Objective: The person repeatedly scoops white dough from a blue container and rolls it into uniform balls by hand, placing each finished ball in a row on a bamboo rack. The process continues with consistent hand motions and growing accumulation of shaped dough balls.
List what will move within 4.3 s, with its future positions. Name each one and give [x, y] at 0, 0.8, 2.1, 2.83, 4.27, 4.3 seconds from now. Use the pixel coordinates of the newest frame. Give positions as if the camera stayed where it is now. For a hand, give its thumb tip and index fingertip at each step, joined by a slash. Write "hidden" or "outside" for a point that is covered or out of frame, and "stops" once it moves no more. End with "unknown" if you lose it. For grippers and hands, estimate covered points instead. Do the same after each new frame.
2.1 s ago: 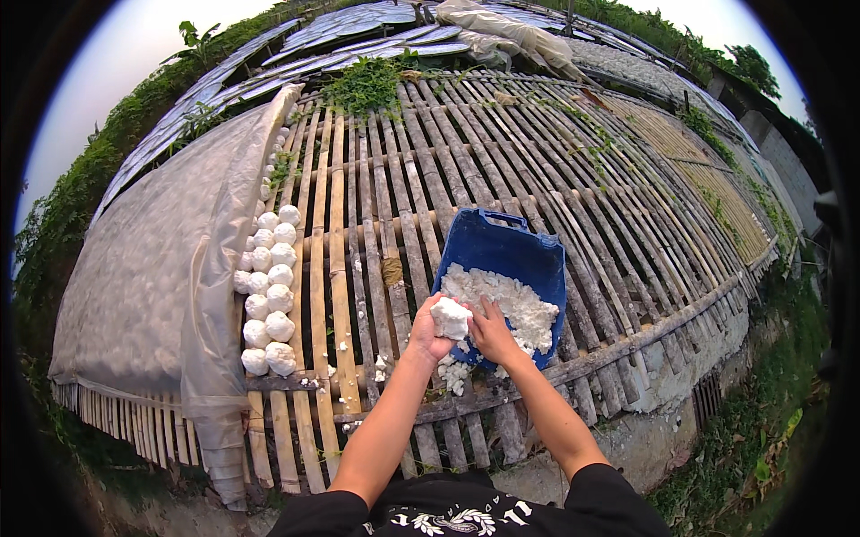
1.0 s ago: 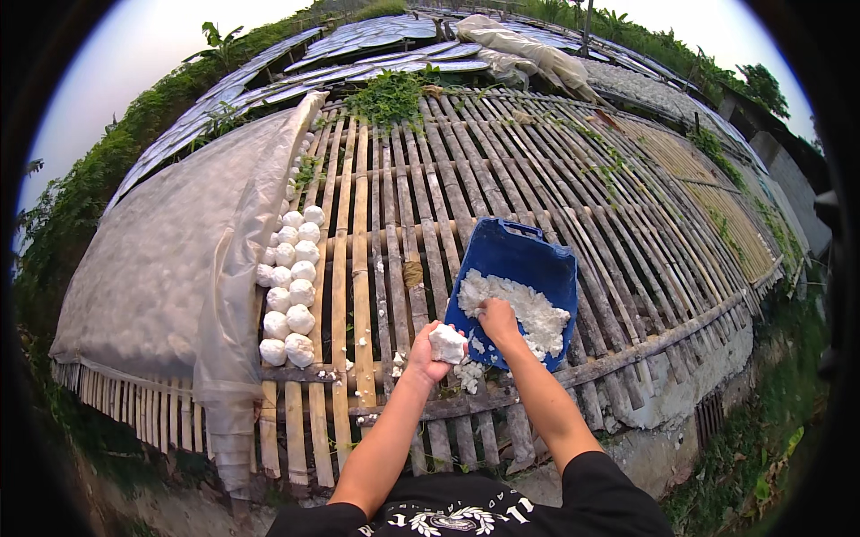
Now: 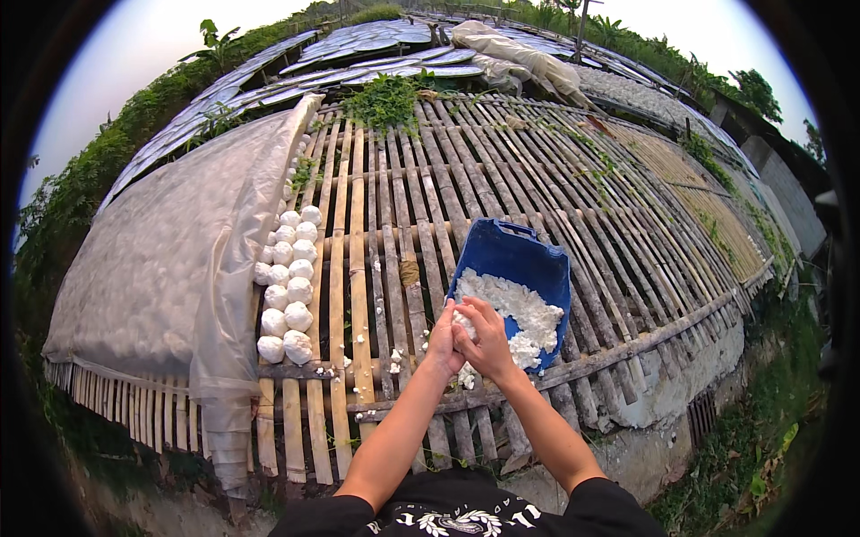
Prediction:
white dough ball: [465, 326] [382, 360] [337, 384] [340, 374] [335, 383] [332, 382]
left hand: [445, 301]/[466, 305] [361, 343]/[386, 333] [318, 369]/[351, 364] [308, 360]/[338, 351] [324, 359]/[356, 352] [324, 358]/[355, 351]
right hand: [459, 321]/[465, 302] [372, 352]/[375, 338] [318, 384]/[323, 371] [324, 370]/[331, 354] [314, 385]/[321, 362] [313, 386]/[320, 363]

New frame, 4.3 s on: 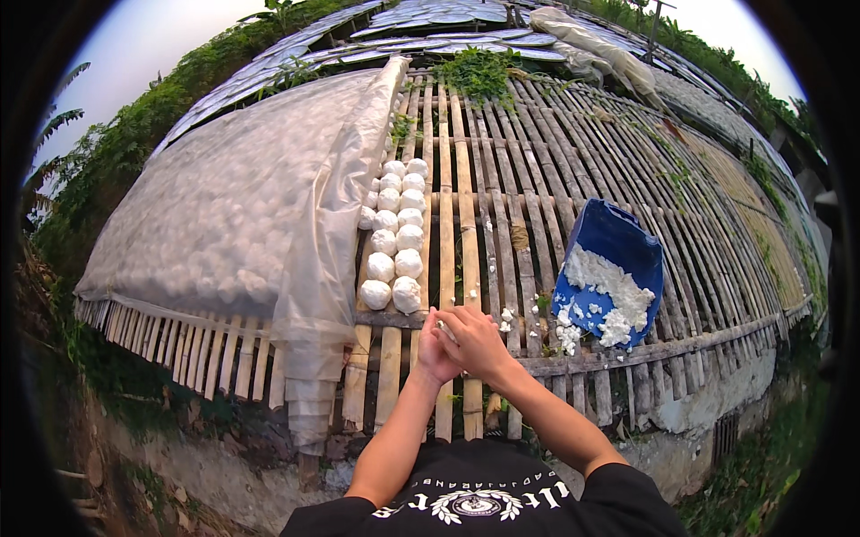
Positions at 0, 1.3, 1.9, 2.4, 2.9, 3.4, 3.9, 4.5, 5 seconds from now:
white dough ball: [447, 333] [443, 327] [444, 328] [442, 323] [441, 322] [436, 320] [429, 302] [429, 202] [426, 156]
left hand: [437, 309]/[472, 304] [424, 307]/[466, 302] [421, 306]/[458, 302] [418, 306]/[456, 300] [419, 307]/[456, 299] [416, 302]/[443, 294] [414, 287]/[438, 277] [398, 235]/[419, 236] [432, 288]/[454, 282]
right hand: [432, 335]/[440, 312] [429, 331]/[435, 310] [424, 331]/[434, 311] [423, 331]/[431, 307] [424, 330]/[432, 302] [417, 318]/[423, 302] [414, 301]/[419, 278] [418, 208]/[417, 196] [415, 161]/[423, 147]

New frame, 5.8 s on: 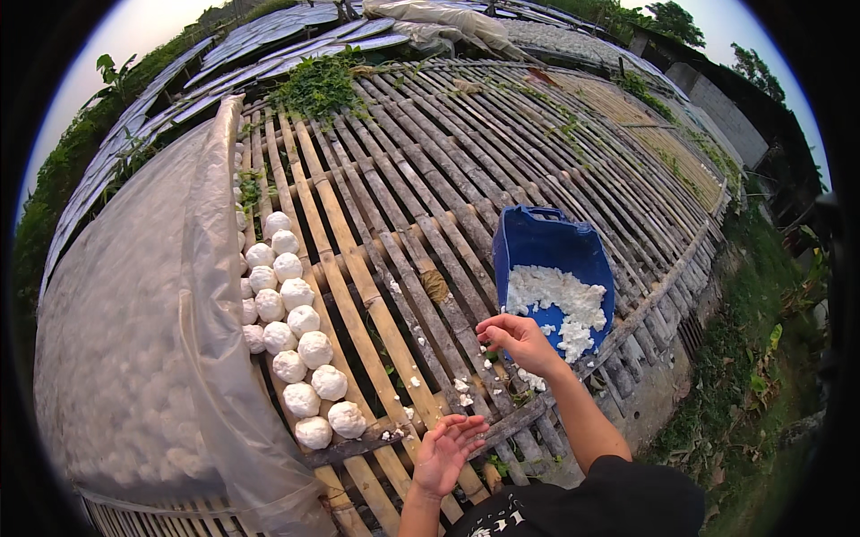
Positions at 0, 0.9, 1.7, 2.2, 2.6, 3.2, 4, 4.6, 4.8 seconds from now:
white dough ball: hidden hidden hidden [508, 324] [535, 297] [546, 311] [533, 313] [525, 330] [531, 327]
left hand: [439, 425]/[463, 419] [504, 415]/[520, 410] [486, 407]/[498, 403] [501, 394]/[507, 391] [503, 307]/[523, 308] [523, 294]/[536, 293] [513, 295]/[533, 297] [509, 310]/[517, 312] [514, 306]/[526, 306]
right hand: [486, 328]/[477, 322] [505, 334]/[487, 286] [510, 333]/[483, 291] [517, 331]/[500, 318] [540, 301]/[533, 279] [548, 301]/[542, 296] [538, 313]/[544, 290] [554, 306]/[551, 297] [546, 315]/[537, 302]

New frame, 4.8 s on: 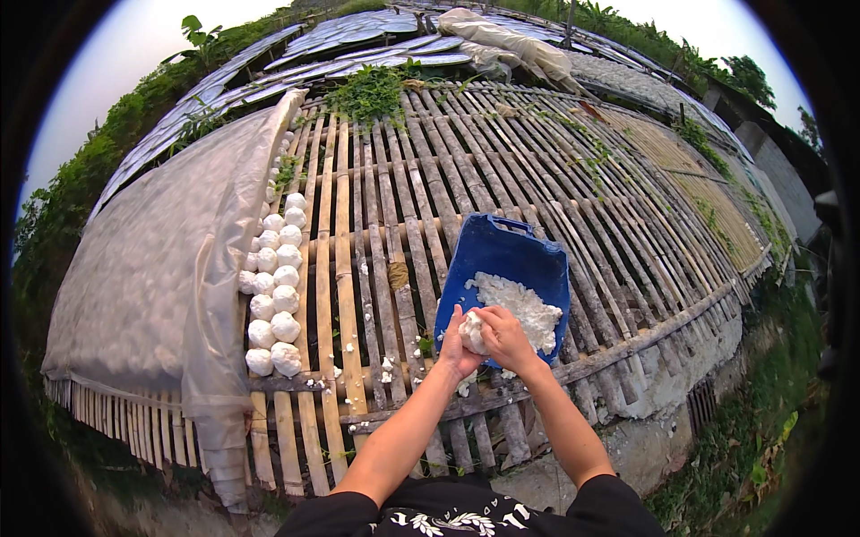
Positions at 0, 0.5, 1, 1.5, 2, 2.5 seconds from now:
white dough ball: [473, 333] [463, 321] [424, 343] [391, 370] [365, 373] [354, 390]
left hand: [463, 309]/[479, 314] [440, 305]/[462, 300] [389, 328]/[416, 313] [367, 353]/[403, 345] [334, 359]/[376, 346] [336, 362]/[372, 354]
right hand: [486, 323]/[483, 309] [458, 311]/[463, 305] [417, 326]/[420, 321] [371, 368]/[377, 350] [352, 379]/[355, 352] [335, 386]/[339, 367]

